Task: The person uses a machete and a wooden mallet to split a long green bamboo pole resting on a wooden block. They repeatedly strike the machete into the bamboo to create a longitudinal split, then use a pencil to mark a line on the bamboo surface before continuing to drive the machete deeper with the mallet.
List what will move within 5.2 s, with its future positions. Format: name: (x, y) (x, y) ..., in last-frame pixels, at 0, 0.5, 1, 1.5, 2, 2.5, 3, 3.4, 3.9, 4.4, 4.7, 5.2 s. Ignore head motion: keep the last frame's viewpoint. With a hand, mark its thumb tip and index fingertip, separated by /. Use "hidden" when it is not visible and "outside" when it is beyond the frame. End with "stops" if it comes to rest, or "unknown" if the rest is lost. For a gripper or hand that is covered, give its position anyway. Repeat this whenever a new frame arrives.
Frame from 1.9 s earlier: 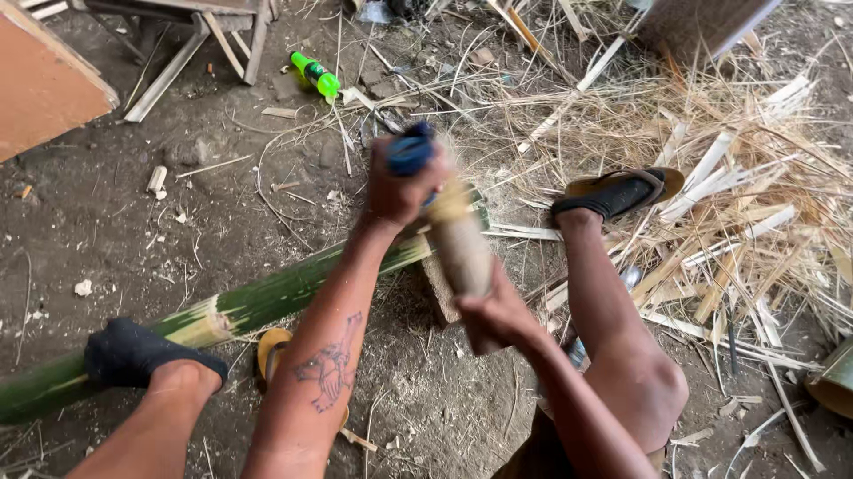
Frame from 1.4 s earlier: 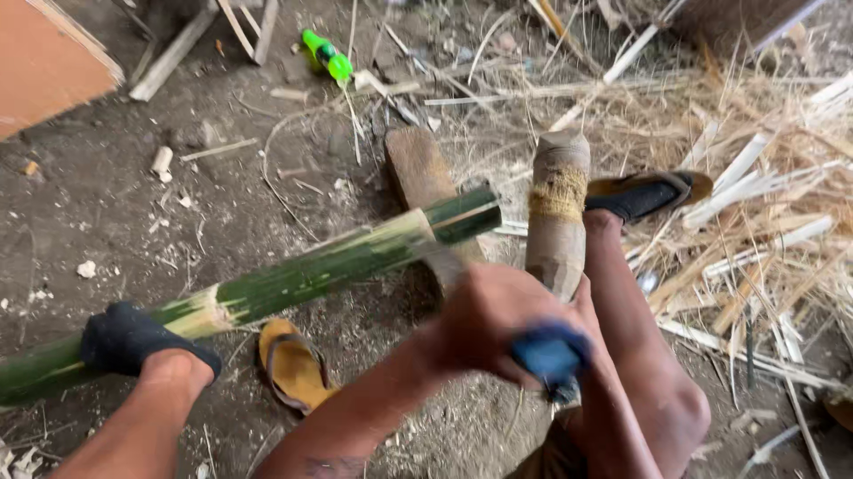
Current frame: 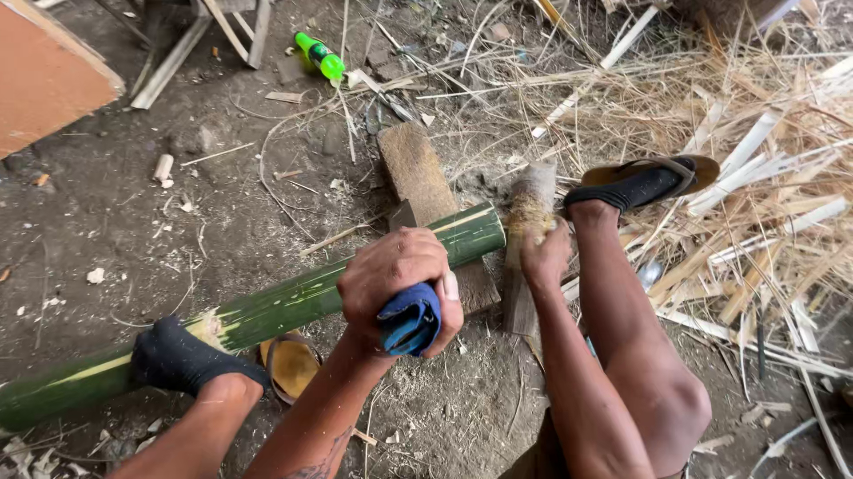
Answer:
machete with blue cloth-wrapped handle: (407, 286) (489, 261) (509, 265) (509, 259) (460, 197) (392, 193) (291, 169) (500, 261) (510, 259) (510, 258) (492, 238) (462, 234)
wooden mallet: (529, 239) (512, 199) (524, 220) (521, 213) (675, 193) (761, 209) (477, 219) (504, 206) (506, 219) (506, 208) (645, 201) (519, 264)
left hand: (451, 281)/(440, 270) (552, 345)/(539, 329) (570, 348)/(560, 335) (563, 338)/(550, 325) (511, 180)/(515, 191) (385, 155)/(389, 153) (273, 98)/(290, 125) (569, 341)/(561, 326) (568, 333)/(567, 317) (571, 334)/(561, 317) (544, 291)/(533, 278) (501, 232)/(492, 229)
right hand: (516, 235)/(546, 226) (538, 223)/(566, 224) (603, 174)/(590, 176) (599, 165)/(588, 163) (583, 278)/(620, 245) (609, 270)/(640, 231) (497, 290)/(535, 243) (526, 244)/(561, 225) (552, 183)/(577, 183) (551, 205)/(575, 199) (563, 273)/(598, 244) (492, 313)/(524, 268)

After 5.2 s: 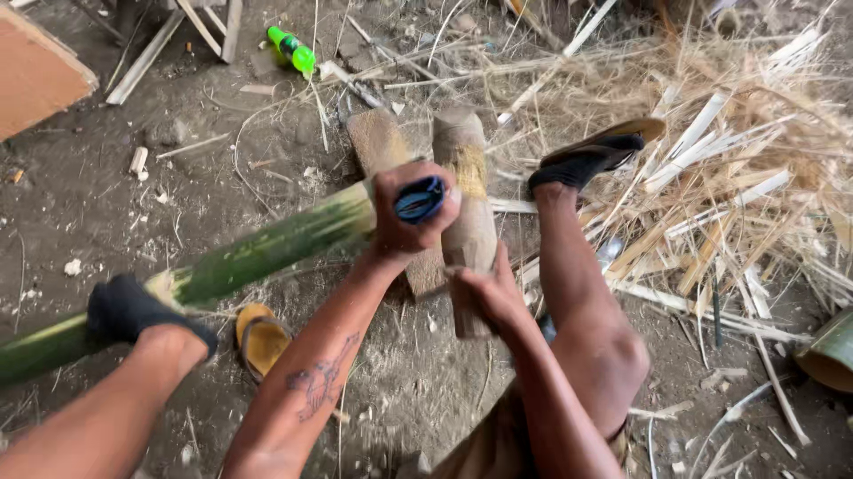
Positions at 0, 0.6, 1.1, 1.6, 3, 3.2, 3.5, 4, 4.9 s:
machete with blue cloth-wrapped handle: (418, 200) (364, 139) (417, 229) (463, 235) (374, 158) (269, 170) (282, 240) (194, 224) (350, 216)
wooden mallet: (467, 220) (378, 214) (450, 166) (465, 195) (373, 228) (462, 167) (478, 209) (478, 209) (487, 176)
long green bamboo pole: (227, 271) (227, 271) (227, 271) (227, 271) (227, 271) (227, 271) (227, 271) (184, 304) (240, 256)
left hand: (450, 194)/(445, 195) (376, 76)/(374, 91) (457, 250)/(452, 232) (521, 297)/(512, 280) (387, 163)/(380, 168) (269, 140)/(276, 149) (327, 215)/(327, 210) (235, 195)/(237, 201) (388, 196)/(389, 195)
right hand: (456, 281)/(485, 242) (411, 253)/(428, 220) (466, 236)/(489, 217) (494, 199)/(512, 196) (397, 289)/(418, 238) (452, 239)/(508, 203) (440, 233)/(460, 203) (435, 204)/(442, 220) (501, 241)/(518, 234)

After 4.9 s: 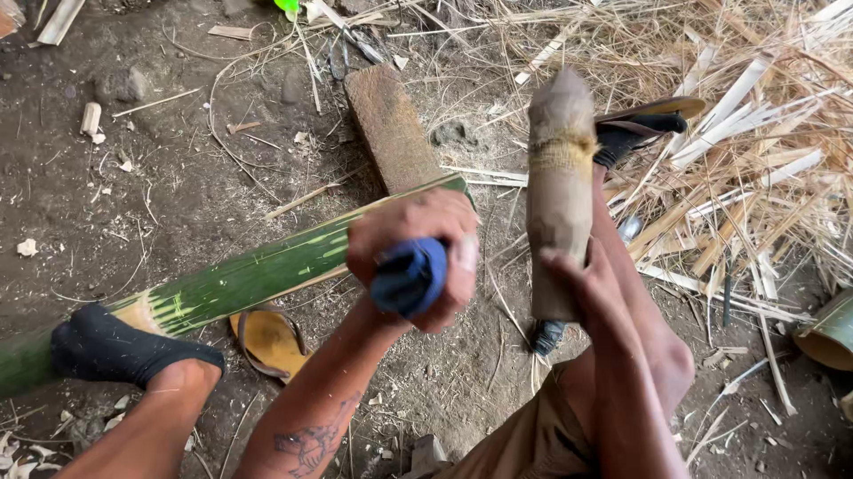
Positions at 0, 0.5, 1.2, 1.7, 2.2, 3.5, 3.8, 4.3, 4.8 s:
machete with blue cloth-wrapped handle: (408, 273) (535, 302) (525, 284) (536, 146) (481, 163) (537, 280) (539, 276) (542, 273) (524, 259)
wooden mallet: (561, 193) (516, 201) (548, 199) (527, 257) (449, 261) (513, 199) (509, 197) (511, 193) (617, 190)
left hand: (465, 253)/(461, 244) (604, 411)/(604, 396) (555, 350)/(537, 323) (565, 158)/(546, 163) (496, 174)/(482, 172) (622, 352)/(608, 339) (618, 357)/(606, 337) (612, 353)/(613, 329) (590, 274)/(567, 258)
right hand: (546, 251)/(560, 237) (506, 288)/(530, 268) (528, 268)/(545, 249) (502, 303)/(530, 252) (452, 307)/(469, 260) (513, 266)/(532, 250) (522, 252)/(540, 240) (521, 263)/(536, 248) (573, 239)/(585, 227)

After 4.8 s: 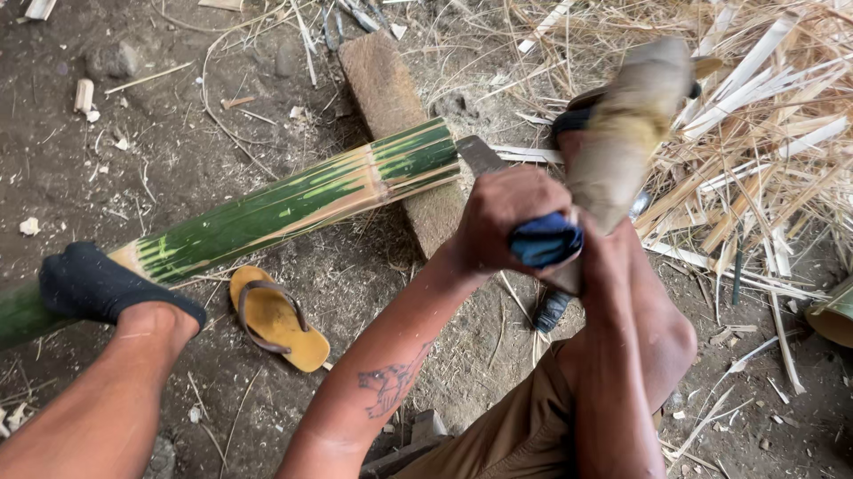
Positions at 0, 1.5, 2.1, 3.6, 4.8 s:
machete with blue cloth-wrapped handle: (513, 206) (301, 131) (433, 126) (628, 271) (628, 271)
wooden mallet: (620, 153) (443, 161) outside (667, 310) (667, 310)
long green bamboo pole: (233, 229) (233, 229) (233, 229) (386, 204) (287, 162)
dark marking pen: hidden hidden hidden (529, 228) (446, 152)
left hand: (585, 232)/(563, 216) (326, 155)/(325, 157) (659, 65)/(637, 56) (409, 203)/(411, 169) (384, 217)/(376, 166)
right hand: (576, 209)/(589, 198) (440, 256)/(474, 206) outside (529, 206)/(521, 231) (432, 154)/(435, 159)

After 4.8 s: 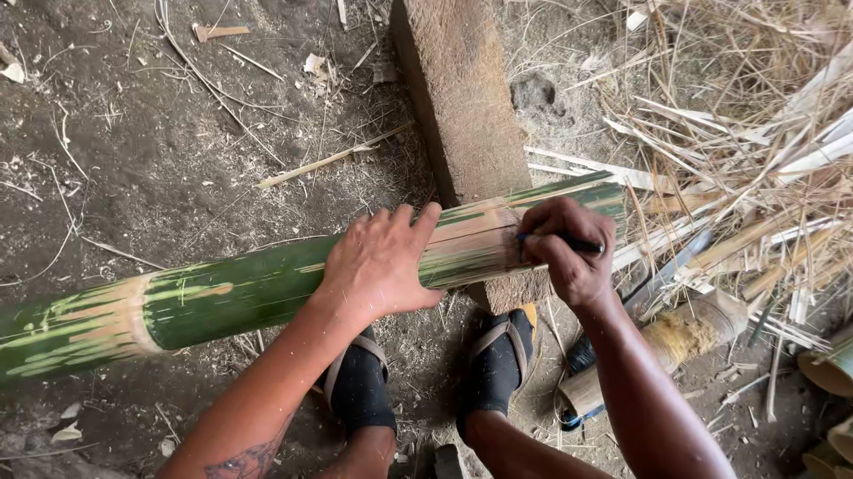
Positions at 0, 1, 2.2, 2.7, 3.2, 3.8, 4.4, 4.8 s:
long green bamboo pole: (307, 279) (313, 281) (322, 264) (320, 265) (324, 256) (319, 257) (320, 264) (319, 252)
dark marking pen: (562, 243) (577, 243) (576, 241) (599, 248) (577, 234) (603, 209) (578, 236) (579, 216)
left hand: (434, 305)/(427, 204) (441, 307)/(434, 214) (448, 292)/(430, 209) (449, 287)/(427, 229) (445, 276)/(428, 219) (441, 282)/(425, 197) (443, 290)/(420, 222) (452, 284)/(430, 192)
right hand: (538, 239)/(538, 245) (556, 236)/(555, 245) (552, 226)/(554, 238) (576, 233)/(577, 242) (551, 227)/(552, 228) (576, 210)/(590, 208) (548, 223)/(551, 230) (559, 207)/(560, 217)

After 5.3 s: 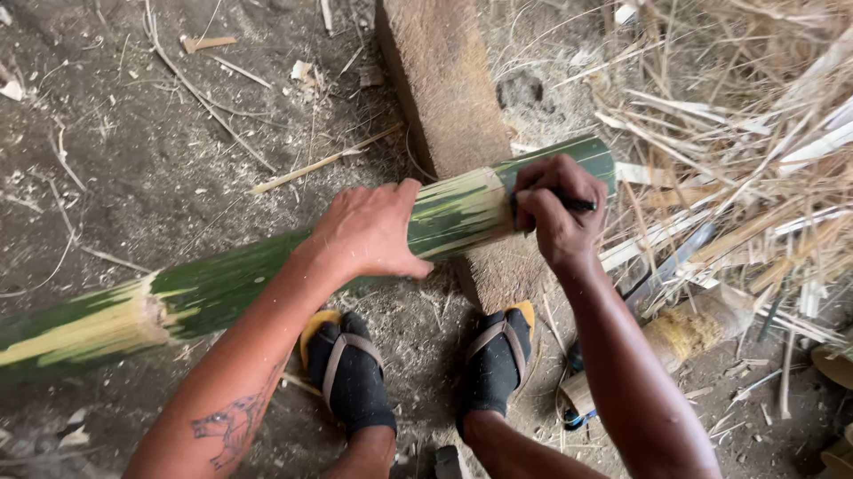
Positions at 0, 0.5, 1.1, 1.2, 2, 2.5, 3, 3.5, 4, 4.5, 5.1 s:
long green bamboo pole: (307, 263) (312, 246) (319, 247) (320, 252) (313, 285) (309, 289) (305, 281) (304, 262) (306, 258) (309, 254) (303, 248)
dark marking pen: (557, 202) (556, 191) (560, 212) (558, 213) (567, 229) (554, 235) (584, 223) (553, 207) (563, 216) (555, 208) (565, 205)
left hand: (417, 269)/(399, 204) (418, 264)/(398, 201) (417, 262)/(398, 199) (416, 262)/(399, 199) (417, 299)/(402, 238) (421, 293)/(401, 234) (434, 287)/(419, 195) (426, 277)/(409, 189) (427, 270)/(404, 216) (427, 261)/(404, 206) (423, 264)/(395, 192)
right hand: (533, 184)/(538, 196) (530, 184)/(531, 193) (534, 197)/(543, 207) (527, 205)/(534, 211) (537, 227)/(541, 235) (529, 224)/(530, 225) (555, 205)/(560, 215) (523, 198)/(530, 209) (543, 199)/(545, 212) (530, 196)/(536, 205) (540, 189)/(546, 202)

